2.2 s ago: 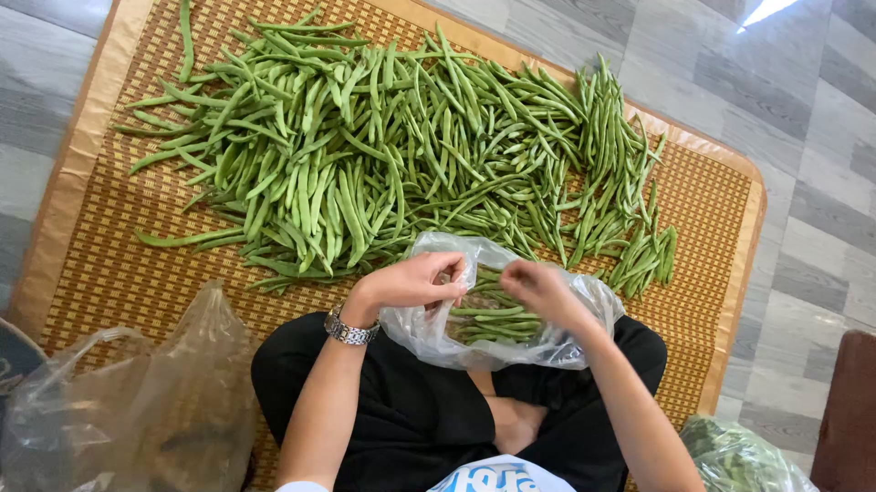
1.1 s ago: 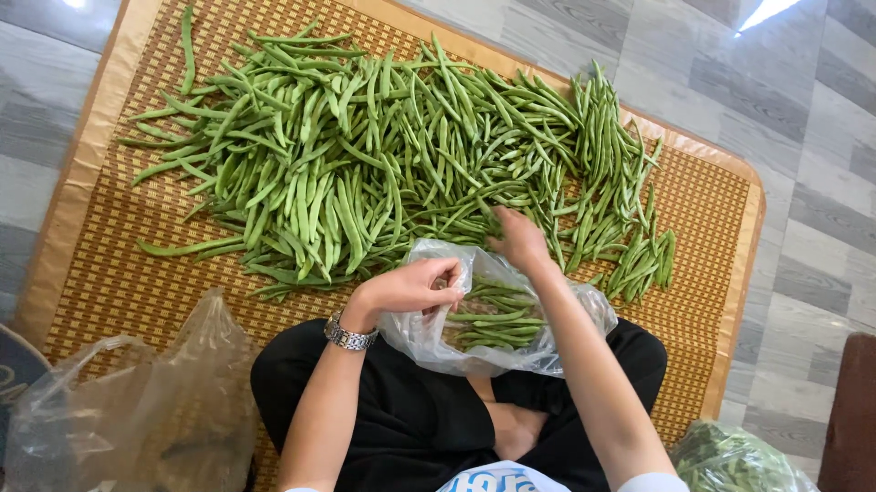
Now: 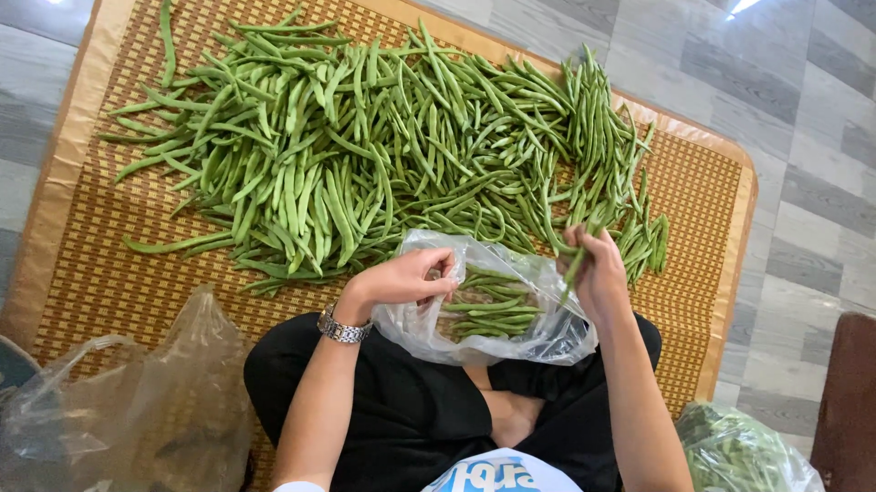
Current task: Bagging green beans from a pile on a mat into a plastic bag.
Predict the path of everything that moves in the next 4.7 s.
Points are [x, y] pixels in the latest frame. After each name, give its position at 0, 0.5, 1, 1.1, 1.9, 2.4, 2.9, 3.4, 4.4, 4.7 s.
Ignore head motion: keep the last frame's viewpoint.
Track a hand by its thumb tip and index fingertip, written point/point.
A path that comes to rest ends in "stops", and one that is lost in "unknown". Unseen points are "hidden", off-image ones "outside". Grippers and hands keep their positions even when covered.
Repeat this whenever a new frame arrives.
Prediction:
clear plastic bag: [485, 301] [492, 300] [492, 299] [492, 301] [490, 304] [487, 298] [485, 296] [486, 298] [495, 328] [518, 345]
small bunch of green beans: [576, 262] [493, 307] [485, 311] [483, 312] hidden hidden hidden hidden hidden hidden
small bunch of green beans: hidden hidden hidden hidden hidden hidden hidden [456, 151] [523, 325] [499, 290]
left hand: [455, 291]/[443, 285] [457, 294]/[446, 286] [459, 294]/[448, 287] [458, 294]/[449, 286] [457, 292]/[447, 287] [453, 290]/[445, 283] [458, 289]/[447, 284] [455, 291]/[447, 284] [466, 319]/[454, 310] [448, 333]/[435, 324]
right hand: [584, 237]/[581, 235] [503, 324]/[497, 315] [518, 342]/[493, 320] [519, 346]/[494, 329] [468, 211]/[477, 187] [406, 174]/[452, 127] [436, 167]/[455, 136] [424, 175]/[447, 153] [509, 323]/[511, 317] [499, 323]/[485, 299]

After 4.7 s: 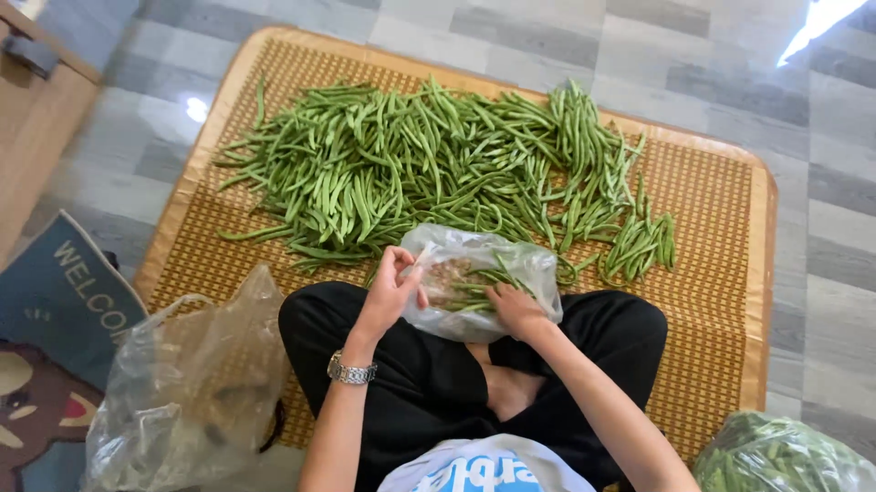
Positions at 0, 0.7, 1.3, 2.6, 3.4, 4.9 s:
clear plastic bag: [479, 283] [489, 302] [487, 303] [503, 287] [499, 280] [490, 268]
left hand: [419, 271]/[409, 264] [413, 286]/[404, 274] [421, 261]/[427, 247] [450, 241]/[461, 246] [471, 277]/[477, 265] [465, 260]/[473, 251]
right hand: [501, 313]/[487, 292] [514, 311]/[527, 290] [504, 329]/[525, 319] [526, 312]/[533, 282] [500, 206]/[484, 184] [492, 200]/[493, 188]

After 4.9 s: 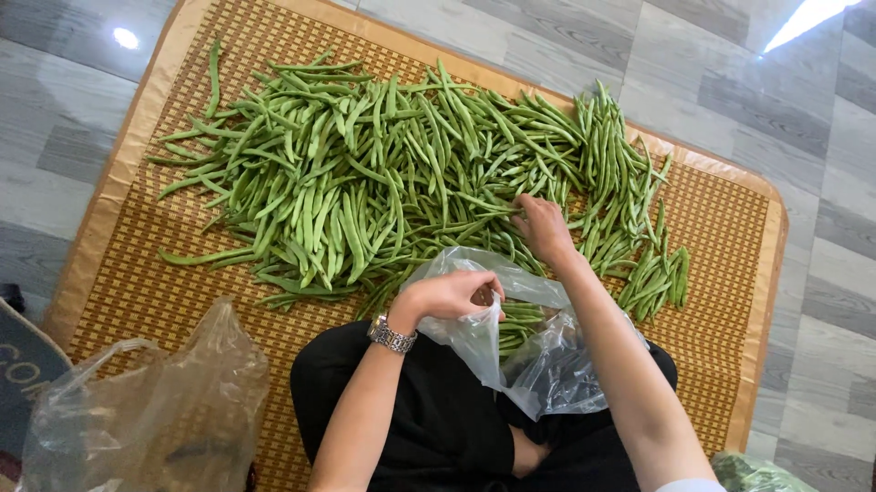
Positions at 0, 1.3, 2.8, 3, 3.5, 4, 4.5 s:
clear plastic bag: [523, 333] [524, 330] [536, 330] [538, 329] [538, 331] [546, 333] [549, 335]
small bunch of green beans: [515, 206] [497, 199] [600, 259] [498, 313] [504, 310] [497, 317] hidden
left hand: [494, 321]/[500, 304] [489, 323]/[499, 306] [492, 339]/[516, 274] [488, 353]/[521, 262] [481, 368]/[523, 264] [475, 371]/[527, 260] [466, 376]/[530, 272]
right hand: [513, 221]/[516, 208] [499, 214]/[503, 199] [582, 253]/[564, 267] [512, 326]/[500, 311] [528, 337]/[519, 296] [516, 337]/[499, 326] [523, 339]/[534, 334]

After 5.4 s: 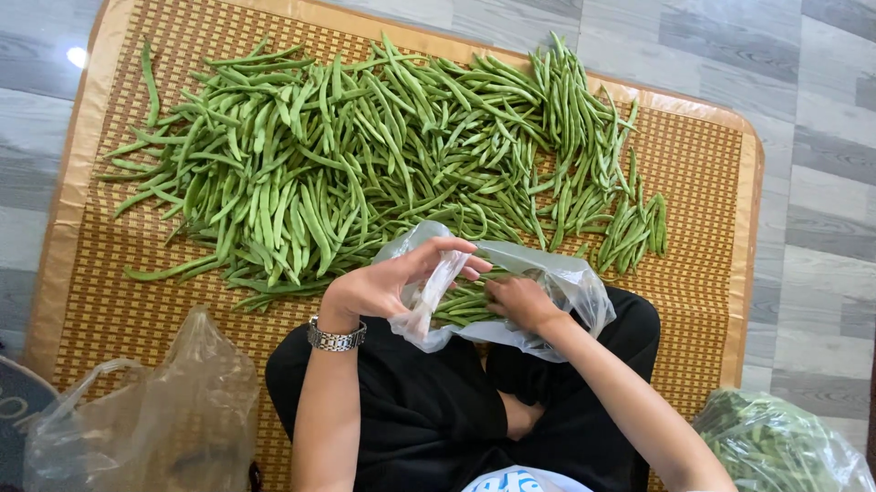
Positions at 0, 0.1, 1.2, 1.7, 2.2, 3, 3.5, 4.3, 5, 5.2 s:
clear plastic bag: [495, 292] [496, 292] [493, 294] [497, 293] [496, 294] [492, 300] [488, 301] [479, 278] [458, 262] [458, 264]
left hand: [427, 346]/[480, 245] [427, 347]/[481, 246] [427, 347]/[482, 244] [425, 343]/[480, 247] [425, 344]/[480, 246] [433, 346]/[482, 248] [439, 338]/[484, 244] [448, 316]/[481, 234] [447, 298]/[481, 224] [447, 298]/[480, 223]
right hand: [488, 308]/[490, 293] [495, 300]/[497, 286] [499, 292]/[501, 284] [491, 302]/[485, 293] [500, 309]/[494, 291] [488, 324]/[461, 289] [483, 347]/[462, 284] [487, 151]/[510, 109] [454, 111]/[447, 92] [453, 112]/[448, 96]

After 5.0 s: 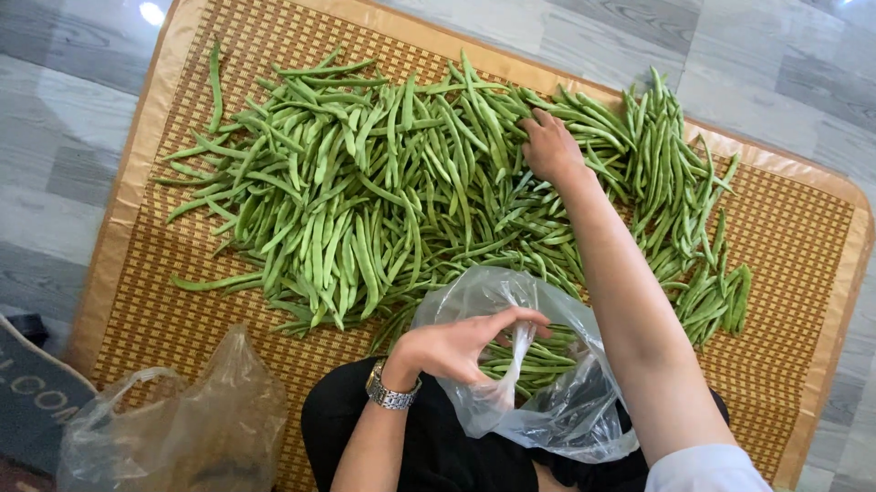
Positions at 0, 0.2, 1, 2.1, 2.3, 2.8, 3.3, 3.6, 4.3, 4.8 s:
clear plastic bag: [526, 365] [525, 365] [543, 389] [550, 409] [551, 405] [550, 405] [550, 406] [544, 403] [519, 380] [515, 377]
small bunch of green beans: [528, 120] [528, 122] [658, 273] [541, 328] [539, 323] hidden hidden hidden hidden hidden
left hand: [510, 413]/[556, 318] [509, 409]/[553, 316] [506, 421]/[552, 320] [504, 446]/[544, 316] [503, 444]/[542, 314] [505, 439]/[541, 313] [505, 441]/[543, 315] [507, 443]/[547, 316] [510, 427]/[538, 302] [509, 430]/[537, 307]
right hand: [525, 144]/[520, 122] [524, 147]/[521, 127] [685, 313]/[685, 296] [563, 347]/[562, 325] [560, 340]/[549, 319] [553, 333]/[549, 322] [550, 340]/[554, 332] [540, 372]/[544, 361] [444, 184]/[449, 158] [450, 185]/[460, 159]

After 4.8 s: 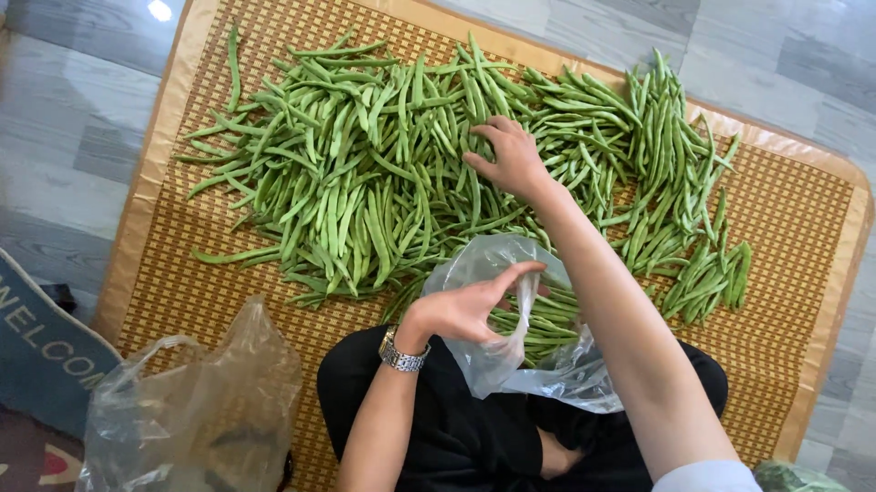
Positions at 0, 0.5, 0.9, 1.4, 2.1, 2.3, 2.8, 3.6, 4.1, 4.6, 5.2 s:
clear plastic bag: [527, 325] [538, 334] [553, 340] [556, 338] [558, 342] [560, 343] [569, 348] [565, 342] [562, 342] stops
small bunch of green beans: [480, 139] [662, 194] [564, 324] [537, 305] hidden hidden hidden hidden hidden hidden hidden
small bunch of green beans: hidden hidden hidden hidden hidden hidden hidden hidden [564, 210] [569, 213] [629, 315]
left hand: [522, 371]/[548, 262] [523, 369]/[553, 265] [516, 364]/[554, 260] [510, 357]/[536, 266] [516, 367]/[552, 266] [513, 364]/[549, 265] [515, 372]/[551, 268] [517, 375]/[548, 267] [515, 369]/[551, 267] [516, 368]/[551, 265] [512, 379]/[547, 268]
right hand: [462, 157]/[471, 132] [642, 220]/[667, 200] [558, 350]/[565, 327] [551, 306]/[533, 288] [540, 354]/[534, 349] [527, 351]/[528, 343] [566, 356]/[582, 352] [598, 248]/[597, 229] [582, 228]/[572, 204] [581, 231]/[577, 222] [624, 307]/[614, 320]

